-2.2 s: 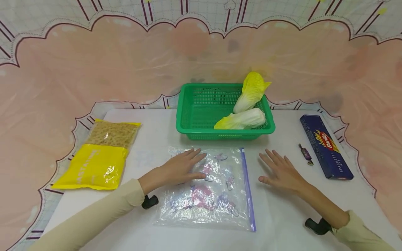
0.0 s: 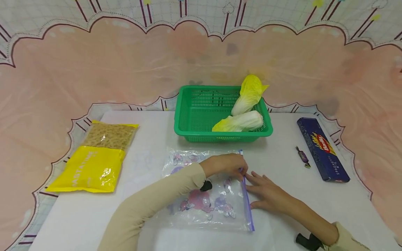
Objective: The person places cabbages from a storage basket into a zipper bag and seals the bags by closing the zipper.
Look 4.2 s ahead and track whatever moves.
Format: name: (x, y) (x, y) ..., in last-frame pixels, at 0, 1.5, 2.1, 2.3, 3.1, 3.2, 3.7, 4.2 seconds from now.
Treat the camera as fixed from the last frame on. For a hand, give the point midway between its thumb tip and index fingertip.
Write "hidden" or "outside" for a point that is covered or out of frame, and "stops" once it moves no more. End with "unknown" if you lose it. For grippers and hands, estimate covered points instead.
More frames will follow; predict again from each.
clear zipper bag with purple seal: (206, 192) (207, 188) (212, 183) (212, 181) (213, 187) stops
left hand: (238, 179) (229, 164) (227, 157) (224, 153) (187, 155) (187, 155) (189, 166) (182, 164)
right hand: (241, 197) (243, 190) (245, 187) (246, 187) (259, 180) stops

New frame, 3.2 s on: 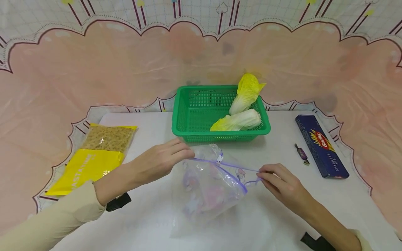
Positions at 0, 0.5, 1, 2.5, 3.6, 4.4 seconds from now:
clear zipper bag with purple seal: (210, 187) (212, 190) (213, 188) (191, 180) (190, 182) (188, 183)
napa cabbage with broad yellow leaves: (246, 94) (246, 94) (246, 94) (246, 94) (244, 94) (243, 83)
left hand: (183, 155) (186, 166) (178, 164) (176, 167) (176, 170) (174, 171)
right hand: (256, 179) (255, 179) (256, 176) (254, 107) (244, 83) (247, 74)

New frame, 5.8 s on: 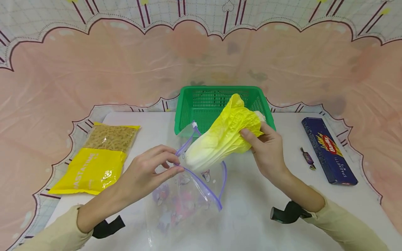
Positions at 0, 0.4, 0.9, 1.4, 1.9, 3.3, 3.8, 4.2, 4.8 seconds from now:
clear zipper bag with purple seal: (187, 188) (187, 188) (187, 193) (183, 195) (179, 198) (186, 200) (182, 195) (184, 191) (184, 187)
napa cabbage with broad yellow leaves: (223, 136) (211, 146) (206, 162) (201, 173) (197, 179) (174, 186) (171, 185) (181, 192) (182, 189)
left hand: (177, 169) (177, 169) (178, 171) (177, 170) (178, 173) (182, 175) (178, 167) (179, 164) (175, 159)
right hand: (240, 126) (223, 143) (206, 155) (206, 171) (200, 172) (173, 172) (177, 171) (214, 162) (223, 172)

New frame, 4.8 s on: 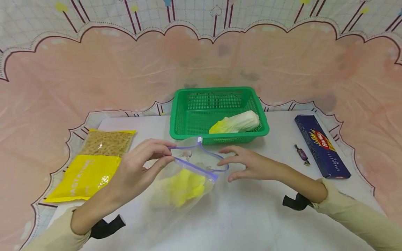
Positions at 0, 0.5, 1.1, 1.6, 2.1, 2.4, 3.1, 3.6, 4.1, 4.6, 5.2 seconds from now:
clear zipper bag with purple seal: (179, 187) (183, 160) (174, 161) (175, 161) (172, 163) (172, 161) (172, 162) (172, 164) (174, 164) (176, 165) (177, 167)
napa cabbage with broad yellow leaves: (177, 189) (188, 174) (174, 173) (176, 172) (171, 173) (174, 170) (174, 172) (173, 175) (176, 173) (179, 175) (180, 174)
mostly white napa cabbage: (235, 123) (235, 123) (235, 123) (235, 123) (233, 124) (234, 124) (237, 105) (246, 98) (246, 100) (228, 120) (215, 133)
left hand: (169, 160) (140, 151) (132, 141) (133, 140) (138, 139) (139, 139) (139, 139) (139, 140) (142, 141) (146, 142) (151, 142)
right hand: (219, 172) (212, 143) (209, 148) (214, 124) (241, 121) (242, 121) (245, 95) (252, 86) (248, 80) (223, 106) (190, 132)

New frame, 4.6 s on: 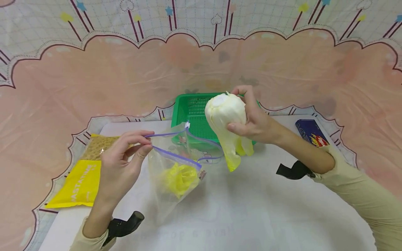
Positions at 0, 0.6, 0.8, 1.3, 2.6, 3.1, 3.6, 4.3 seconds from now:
clear zipper bag with purple seal: (178, 170) (179, 172) (179, 172) (177, 172) (178, 180) (176, 179) (174, 178) (171, 175)
napa cabbage with broad yellow leaves: (180, 179) (181, 179) (181, 178) (179, 177) (180, 188) (177, 187) (177, 186) (173, 184)
mostly white napa cabbage: (229, 125) (216, 139) (213, 139) (210, 142) hidden (202, 159) (198, 159) (188, 153)
left hand: (147, 147) (153, 147) (155, 147) (157, 147) (172, 155) (168, 154) (167, 155) (154, 148)
right hand: (223, 111) (192, 137) (182, 141) (175, 143) unknown

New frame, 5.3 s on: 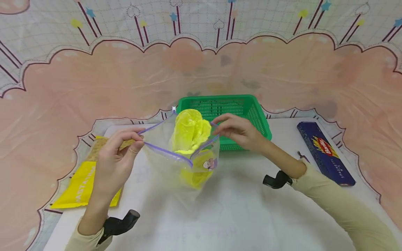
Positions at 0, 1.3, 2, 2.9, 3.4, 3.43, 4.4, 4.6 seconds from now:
clear zipper bag with purple seal: (185, 159) (189, 151) (190, 153) (188, 159) stops
napa cabbage with broad yellow leaves: (198, 171) (201, 167) (204, 169) (201, 174) (201, 174) (201, 174) (206, 168) (202, 170)
mostly white napa cabbage: (188, 136) (174, 133) (175, 137) (172, 145) (173, 145) stops
left hand: (142, 144) (154, 142) (167, 143) (171, 145) (171, 143) (171, 143) (156, 120) (157, 121)
right hand: (213, 137) (204, 118) (188, 129) (182, 137) (182, 135) (183, 135) (188, 131) (195, 130)

